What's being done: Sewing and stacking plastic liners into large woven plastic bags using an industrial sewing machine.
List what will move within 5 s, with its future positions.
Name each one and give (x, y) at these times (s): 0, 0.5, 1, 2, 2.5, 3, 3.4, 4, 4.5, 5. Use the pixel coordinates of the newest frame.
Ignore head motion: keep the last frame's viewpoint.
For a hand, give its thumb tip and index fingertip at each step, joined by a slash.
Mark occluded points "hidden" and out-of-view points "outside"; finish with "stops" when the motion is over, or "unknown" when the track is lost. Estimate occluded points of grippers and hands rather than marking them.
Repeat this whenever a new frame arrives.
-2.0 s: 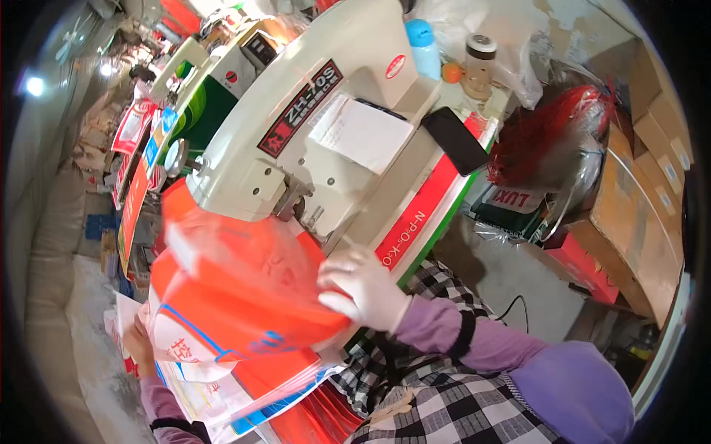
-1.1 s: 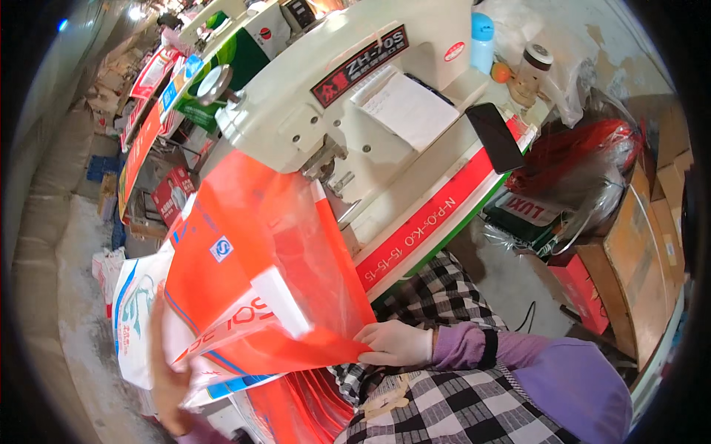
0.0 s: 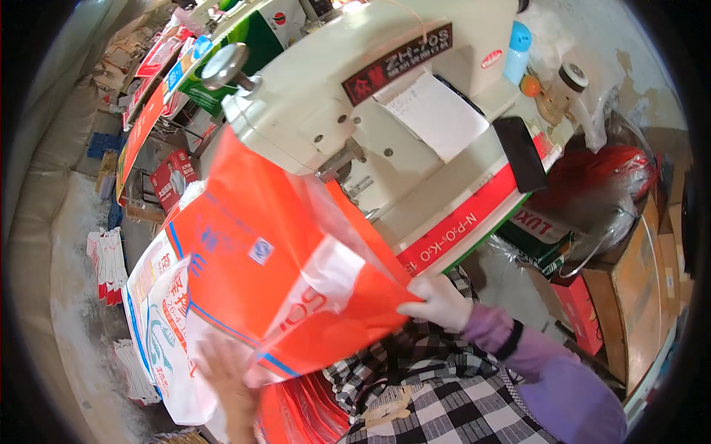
orange and white woven bag with liner: (256, 289) (215, 261) (180, 352) (178, 399) (166, 390) (290, 314) (277, 311) (276, 297) (280, 300) (279, 302)
left hand: (264, 378)/(237, 344) (198, 347)/(196, 326) (232, 399)/(203, 386) outside/(254, 439) (77, 375)/(78, 348) (304, 225)/(279, 188) (302, 231)/(307, 185) (307, 222)/(300, 177) (330, 233)/(329, 199) (345, 205)/(321, 181)
right hand: (402, 314)/(411, 309) (304, 252)/(304, 256) (293, 402)/(274, 399) (155, 342)/(156, 336) (282, 368)/(280, 361) (385, 278)/(388, 241) (393, 295)/(394, 262) (382, 267)/(372, 238) (373, 273)/(375, 238) (368, 272)/(380, 270)

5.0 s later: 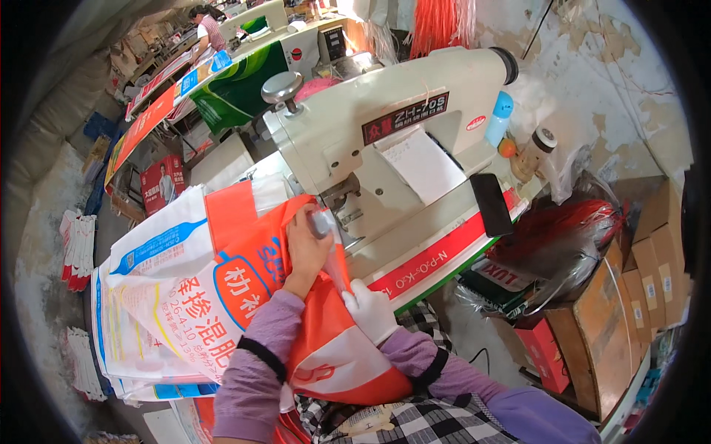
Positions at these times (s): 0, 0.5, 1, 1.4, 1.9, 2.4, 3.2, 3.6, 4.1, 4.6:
orange and white woven bag with liner: (256, 309) (255, 301) (232, 281) (229, 281) (239, 298) (231, 305) (212, 257) (213, 259) (206, 229) (192, 284)
left hand: (329, 231)/(312, 206) (344, 313)/(340, 312) (336, 281)/(324, 278) (305, 276)/(309, 269) (325, 261)/(325, 238) (346, 353)/(341, 351) (294, 286)/(288, 288) (340, 284)/(329, 276) (319, 319)/(320, 304) (92, 321)/(86, 315)
right hand: (343, 292)/(353, 292) (336, 289)/(351, 243) (328, 255)/(330, 218) (335, 279)/(340, 248) (359, 330)/(354, 334) (352, 314)/(364, 283) (342, 265)/(333, 238) (348, 328)/(347, 317) (314, 281)/(313, 267) (315, 325)/(288, 317)

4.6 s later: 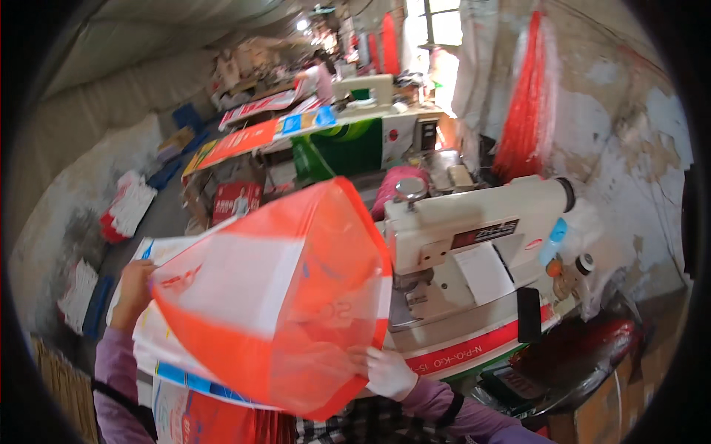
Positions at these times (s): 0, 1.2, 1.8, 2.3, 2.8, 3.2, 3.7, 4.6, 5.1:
orange and white woven bag with liner: (267, 300) (228, 349) (223, 350) (208, 363) outside (201, 424) stops
orange and white woven bag with liner: (178, 339) (178, 339) (178, 339) (178, 339) (178, 339) (178, 339) (178, 339) (178, 339) (249, 299)
left hand: (157, 276)/(152, 268) (273, 310)/(260, 290) (299, 360)/(285, 328) outside outside outside (263, 439)/(250, 423) (322, 395)/(309, 384) (328, 335)/(331, 338)
right hand: (370, 373)/(352, 359) (364, 349)/(360, 328) (326, 358)/(317, 334) (339, 350)/(331, 341) (247, 414)/(245, 410) (284, 397)/(279, 384) (281, 404)/(279, 394) outside (350, 332)/(354, 336)

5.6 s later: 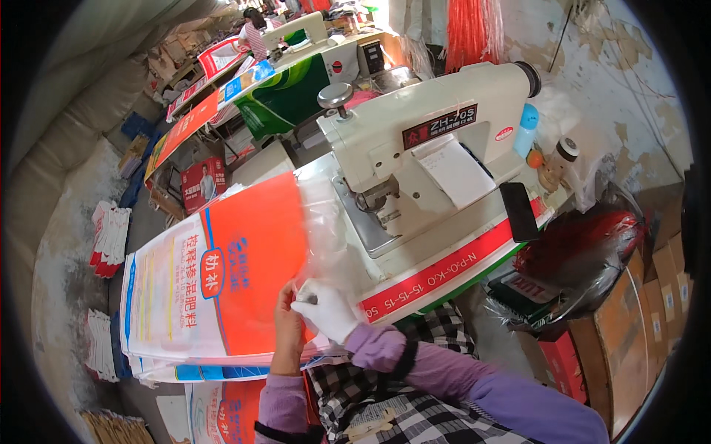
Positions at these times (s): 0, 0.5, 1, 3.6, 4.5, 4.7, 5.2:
orange and white woven bag with liner: (217, 275) (217, 277) (222, 322) (258, 254) (290, 285) (285, 273) (275, 269)
left hand: (296, 291)/(299, 285) (291, 315)/(288, 328) (264, 424)/(261, 418) (314, 319)/(319, 315) (395, 374)/(384, 360) (365, 349)/(369, 323) (434, 340)/(428, 341)
right hand: (299, 306)/(306, 302) (304, 323)/(301, 321) (301, 281)/(303, 262) (368, 263)/(364, 253) (399, 339)/(396, 309) (399, 346)/(398, 305) (373, 254)/(382, 225)

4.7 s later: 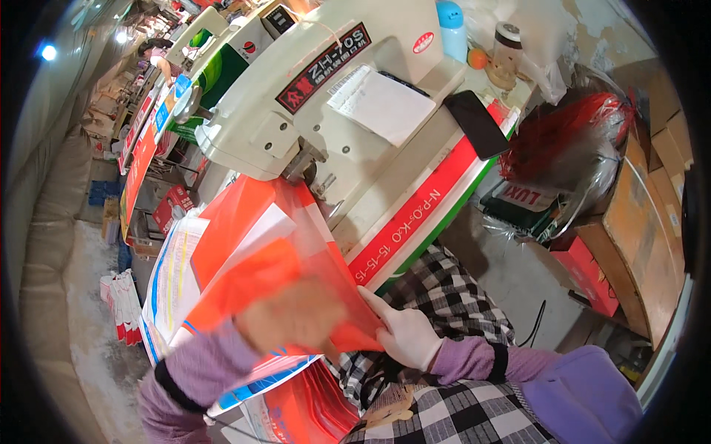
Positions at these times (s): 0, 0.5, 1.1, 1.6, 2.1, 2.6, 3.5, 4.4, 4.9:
orange and white woven bag with liner: (256, 283) (247, 282) (247, 294) (244, 293) (258, 275) (200, 260) (231, 307) (218, 256) (222, 357)
left hand: (335, 347)/(328, 319) (410, 312)/(404, 314) (381, 331)/(373, 332) (336, 336)/(328, 335) (252, 308)/(244, 253) (82, 341)/(85, 338) (345, 243)/(325, 212) (211, 360)/(205, 337) (194, 364)/(181, 351)
right hand: (378, 324)/(362, 282) (325, 232)/(324, 198) (376, 303)/(380, 316) (361, 272)/(350, 236) (332, 226)/(329, 198) (321, 303)/(322, 288) (376, 335)/(392, 339) (292, 309)/(299, 303) (261, 279)/(251, 242)

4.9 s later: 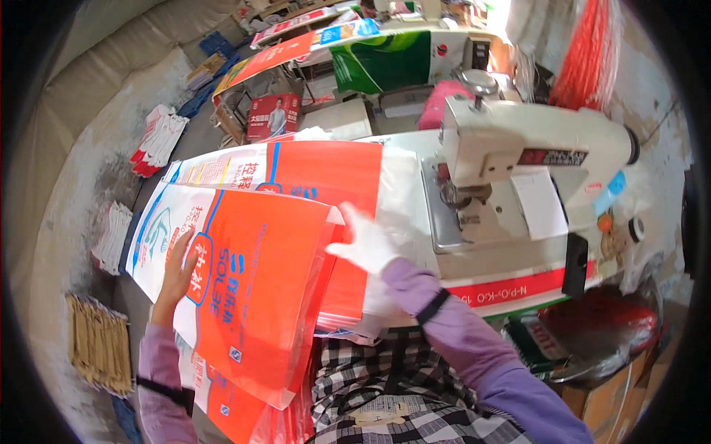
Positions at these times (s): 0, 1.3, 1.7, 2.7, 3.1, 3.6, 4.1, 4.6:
orange and white woven bag with liner: (217, 272) (179, 386) (219, 378) hidden hidden hidden hidden hidden
orange and white woven bag with liner: (289, 178) (289, 178) (289, 178) (252, 217) (254, 213) (255, 211) (250, 219) (246, 256)
left hand: (193, 260)/(189, 239) outside outside/(273, 440) (353, 267)/(355, 267) (315, 268)/(323, 267) (324, 280)/(321, 278) (301, 305)/(297, 307) (249, 405)/(251, 393)
right hand: (335, 246)/(351, 210) (249, 344)/(242, 339) (297, 338)/(296, 327) (357, 263)/(358, 266) (386, 281)/(401, 267) (329, 281)/(330, 276) (328, 295)/(323, 287) (345, 271)/(345, 269)

